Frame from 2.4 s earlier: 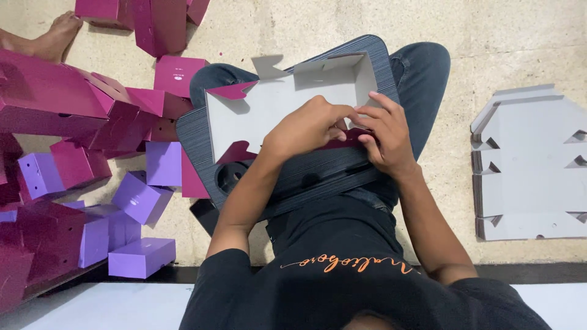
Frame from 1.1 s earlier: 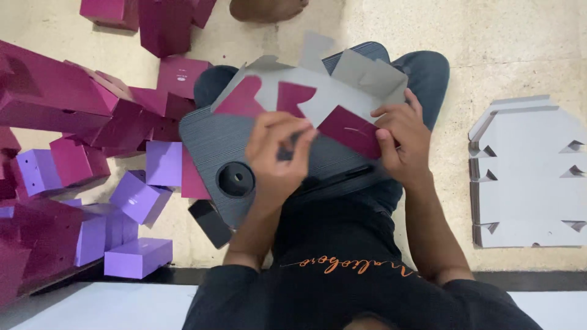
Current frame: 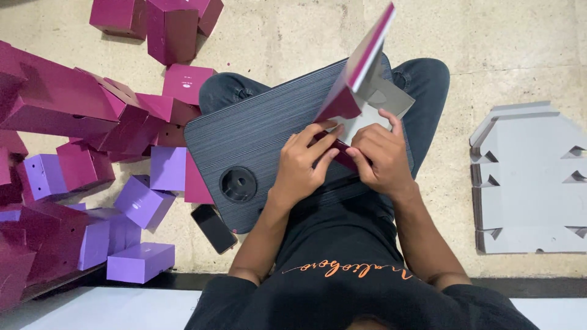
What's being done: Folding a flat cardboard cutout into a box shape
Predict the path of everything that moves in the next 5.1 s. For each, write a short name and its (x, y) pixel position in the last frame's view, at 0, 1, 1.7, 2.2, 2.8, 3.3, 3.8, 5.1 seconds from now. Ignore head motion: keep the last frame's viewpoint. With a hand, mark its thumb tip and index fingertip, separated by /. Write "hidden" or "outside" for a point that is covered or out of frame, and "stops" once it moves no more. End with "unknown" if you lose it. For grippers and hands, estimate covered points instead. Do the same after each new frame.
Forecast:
magenta cardboard box: (362, 103) (352, 125) (355, 120) (349, 124) (344, 121) (357, 122) (353, 123) (351, 114)
left hand: (339, 147)/(344, 128) (310, 146)/(317, 122) (316, 145)/(322, 118) (320, 143)/(324, 125) (313, 140)/(321, 117) (322, 137)/(332, 117) (320, 138)/(327, 120) (317, 134)/(322, 108)
right hand: (344, 146)/(354, 154) (391, 119)/(402, 104) (398, 105)/(399, 115) (388, 126)/(395, 127) (371, 129)/(384, 117) (391, 120)/(394, 120) (389, 122)/(397, 125) (389, 120)/(398, 104)

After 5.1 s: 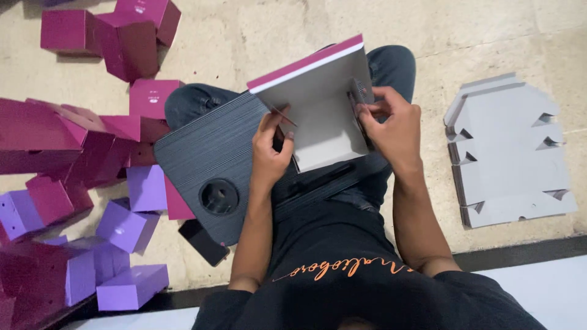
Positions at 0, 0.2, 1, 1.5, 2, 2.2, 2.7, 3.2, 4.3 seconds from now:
magenta cardboard box: (319, 108) (320, 105) (327, 108) (329, 108) (329, 112) (330, 114) (329, 121) (329, 125) (314, 116)
left hand: (288, 133)/(288, 107) (289, 129)/(287, 103) (293, 130)/(292, 110) (295, 129)/(295, 110) (297, 128)/(297, 111) (297, 127)/(298, 108) (294, 125)/(299, 111) (292, 124)/(300, 126) (285, 124)/(270, 111)
right hand: (358, 108)/(365, 91) (361, 105)/(364, 104) (359, 119)/(366, 107) (368, 108)/(371, 104) (364, 110)/(372, 108) (365, 109)/(370, 111) (357, 114)/(358, 114) (352, 118)/(361, 104) (340, 125)/(362, 73)

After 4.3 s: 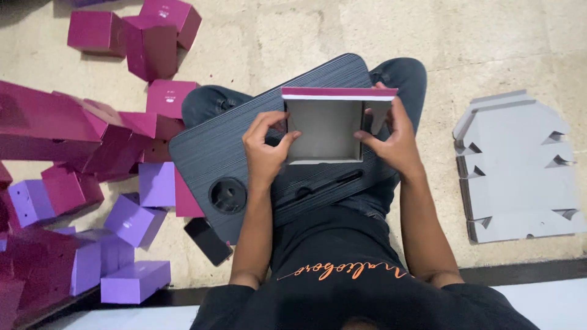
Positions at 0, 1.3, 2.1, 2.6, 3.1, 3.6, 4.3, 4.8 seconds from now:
magenta cardboard box: (328, 124) (324, 130) (325, 125) (327, 112) stops
left hand: (301, 130)/(287, 116) (280, 123)/(279, 102) (278, 124)/(279, 106) (291, 131)/(289, 113) (302, 150)/(296, 131) (305, 151)/(301, 133) (301, 149)/(298, 125) (303, 150)/(297, 127)
right hand: (353, 135)/(378, 86) (372, 121)/(374, 96) (367, 124)/(370, 98) (362, 125)/(364, 109) (361, 144)/(363, 131) (361, 146)/(362, 135) stops

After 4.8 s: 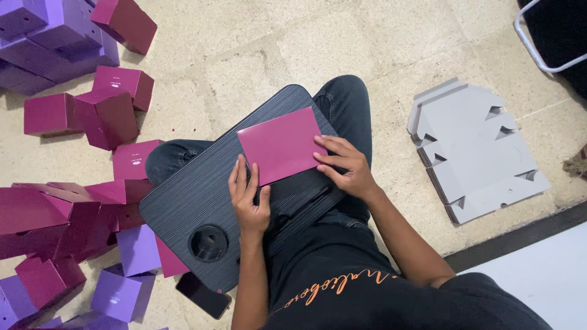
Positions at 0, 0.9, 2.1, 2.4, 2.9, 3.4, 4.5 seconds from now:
magenta cardboard box: (283, 147) (282, 149) (295, 151) (296, 154) (286, 148) (286, 133) (275, 144)
left hand: (267, 183)/(255, 163) (262, 181)/(244, 158) (275, 189)/(252, 162) (279, 197)/(253, 170) (268, 183)/(248, 160) (269, 170)/(246, 149) (255, 176)/(230, 148)
right hand: (316, 164)/(313, 156) (319, 152)/(317, 133) (331, 170)/(330, 133) (341, 181)/(340, 134) (325, 164)/(325, 129) (321, 144)/(318, 117) (330, 136)/(303, 126)

